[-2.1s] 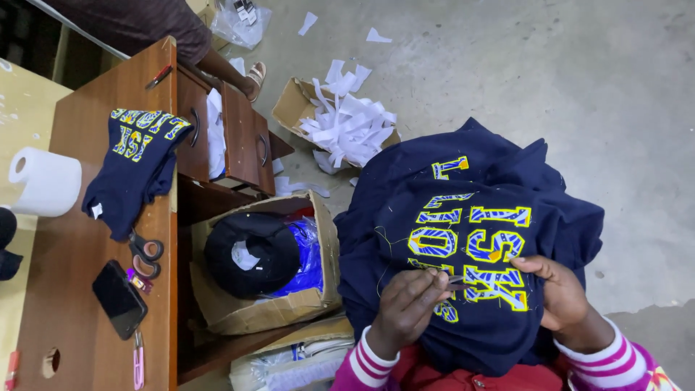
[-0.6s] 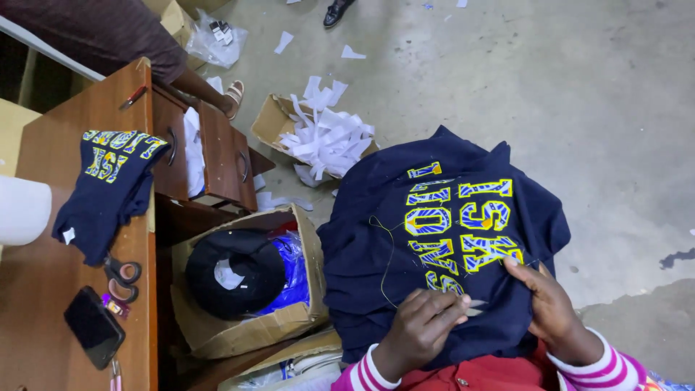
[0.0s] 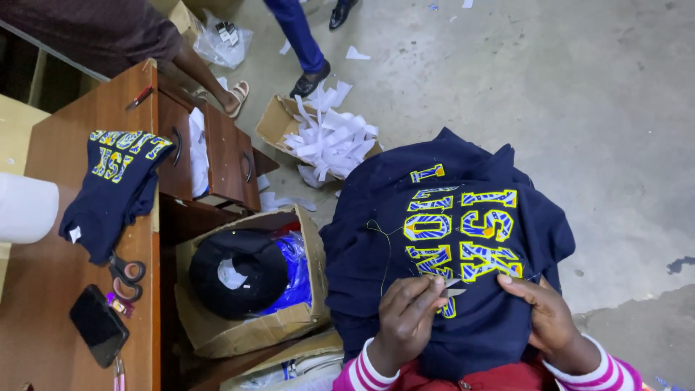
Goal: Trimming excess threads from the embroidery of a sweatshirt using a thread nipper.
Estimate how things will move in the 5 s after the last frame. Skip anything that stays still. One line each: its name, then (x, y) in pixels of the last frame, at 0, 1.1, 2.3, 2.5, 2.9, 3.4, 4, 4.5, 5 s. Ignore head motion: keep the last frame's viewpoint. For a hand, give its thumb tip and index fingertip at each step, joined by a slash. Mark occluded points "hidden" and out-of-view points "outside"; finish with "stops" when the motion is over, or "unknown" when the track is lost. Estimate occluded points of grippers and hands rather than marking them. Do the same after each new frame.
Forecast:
small metal thread nipper: (446, 288) (484, 352) (425, 280) (426, 274) (432, 271) (422, 274) stops
left hand: (443, 294)/(442, 281) (492, 357)/(500, 331) (432, 285)/(416, 251) (428, 281)/(419, 255) (426, 276)/(426, 260) (420, 283)/(410, 269) (415, 279)/(407, 267) (413, 278)/(412, 268) (413, 274)/(413, 267)
right hand: (507, 298)/(503, 280) (510, 251)/(506, 249) (487, 264)/(463, 254) (486, 266)/(464, 248) (487, 267)/(463, 253) (489, 269)/(459, 251) (487, 268)/(456, 250) (492, 273)/(464, 252) (497, 326)/(474, 301)

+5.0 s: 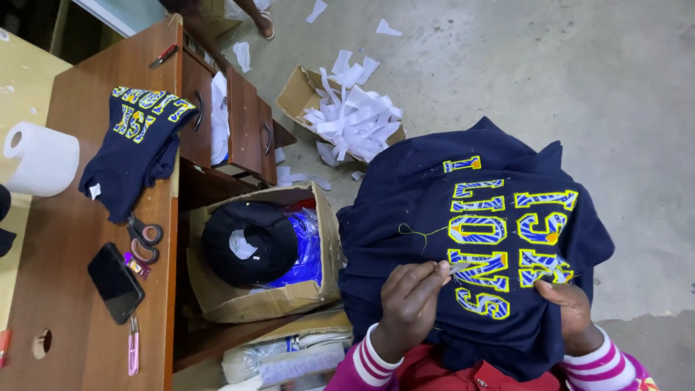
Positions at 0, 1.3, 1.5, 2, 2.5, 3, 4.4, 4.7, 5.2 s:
navy sweatshirt with embroidered letters: (489, 258) (484, 261) (485, 263) (484, 268) (469, 258) (474, 260) stops
small metal thread nipper: (453, 269) (434, 273) (432, 271) (433, 273) (409, 275) (413, 276) (406, 282) (428, 296) (424, 302)
left hand: (443, 272)/(446, 266) (432, 284)/(424, 267) (432, 281)/(424, 266) (431, 282)/(425, 268) (424, 278)/(413, 249) (431, 274)/(421, 249) (420, 267)/(419, 256) (440, 277)/(443, 276) (449, 282)/(448, 275)
right hand: (522, 334)/(498, 304) (520, 342)/(504, 315) (516, 339)/(500, 311) (491, 374)/(469, 322) (473, 284)/(460, 251) (476, 265)/(457, 252) (490, 259)/(472, 242) (487, 258)/(467, 250) (489, 259)/(470, 250)

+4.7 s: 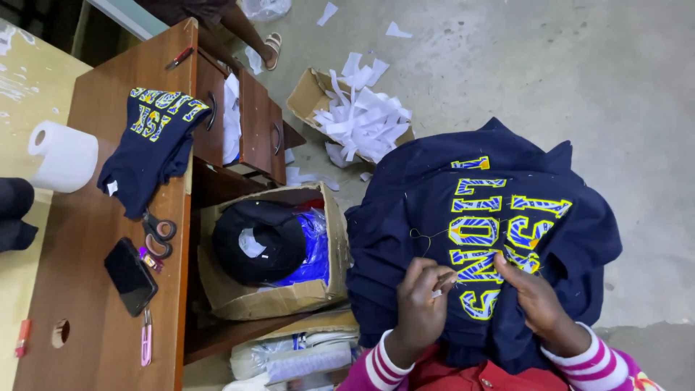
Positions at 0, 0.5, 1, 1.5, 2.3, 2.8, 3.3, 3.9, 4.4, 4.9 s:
small metal thread nipper: (437, 292) (433, 299) (425, 298) (411, 264) (448, 287) (451, 287) (450, 287) (427, 290) (441, 289) (449, 288)
left hand: (449, 274)/(452, 274) (458, 279)/(457, 272) (461, 290)/(455, 271) (442, 268)/(438, 272) (448, 292)/(443, 274) (446, 291)/(449, 278) (446, 291)/(448, 277) (454, 296)/(436, 263) (459, 281)/(454, 277) (447, 290)/(445, 274)
right hand: (497, 257)/(477, 249) (499, 258)/(480, 249) (501, 256)/(484, 244) (502, 254)/(483, 241) (505, 252)/(483, 240) (504, 254)/(483, 243) (505, 257)/(486, 243) (504, 259)/(487, 242) (504, 254)/(482, 242) (509, 253)/(490, 238)

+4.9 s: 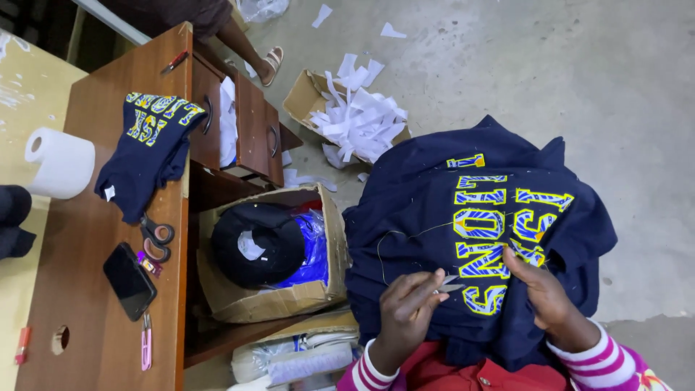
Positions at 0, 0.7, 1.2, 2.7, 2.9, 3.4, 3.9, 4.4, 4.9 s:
navy sweatshirt with embroidered letters: (491, 254) (491, 256) (492, 257) (492, 254) (490, 252) (486, 240) (480, 232) (480, 235) (481, 238)
small metal thread nipper: (446, 286) (450, 283) (447, 280) (444, 309) (425, 287) (466, 305) (446, 286) stops
left hand: (444, 288)/(442, 272) (445, 287)/(445, 271) (445, 286)/(441, 269) (462, 291)/(466, 284) (428, 269)/(439, 273) (472, 310)/(474, 283) (448, 295)/(438, 276) (441, 289)/(438, 274) (447, 294)/(438, 273)
right hand: (505, 250)/(487, 236) (505, 254)/(488, 235) (508, 257)/(492, 239) (507, 251)/(485, 237) (507, 252)/(483, 237) (501, 271)/(488, 257) (500, 251)/(481, 237) (502, 262)/(486, 244) (508, 265)/(486, 247)

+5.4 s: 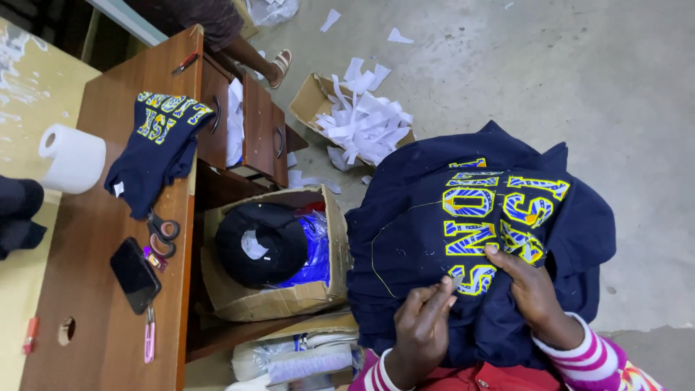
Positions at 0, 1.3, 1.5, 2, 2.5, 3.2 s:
navy sweatshirt with embroidered letters: (482, 242) (475, 249) (475, 259) (484, 251) (478, 254) (482, 250)
small metal thread nipper: (451, 287) (432, 304) (450, 345) (408, 281) (455, 286) (435, 272)
left hand: (448, 296)/(446, 279) (443, 291)/(449, 262) (479, 348)/(492, 350) (419, 261)/(408, 235) (475, 268)/(483, 267) (447, 279)/(428, 240)
right hand: (510, 271)/(489, 253) (494, 260)/(475, 235) (500, 265)/(480, 244) (516, 255)/(496, 236) (494, 264)/(485, 239) (505, 255)/(497, 228)

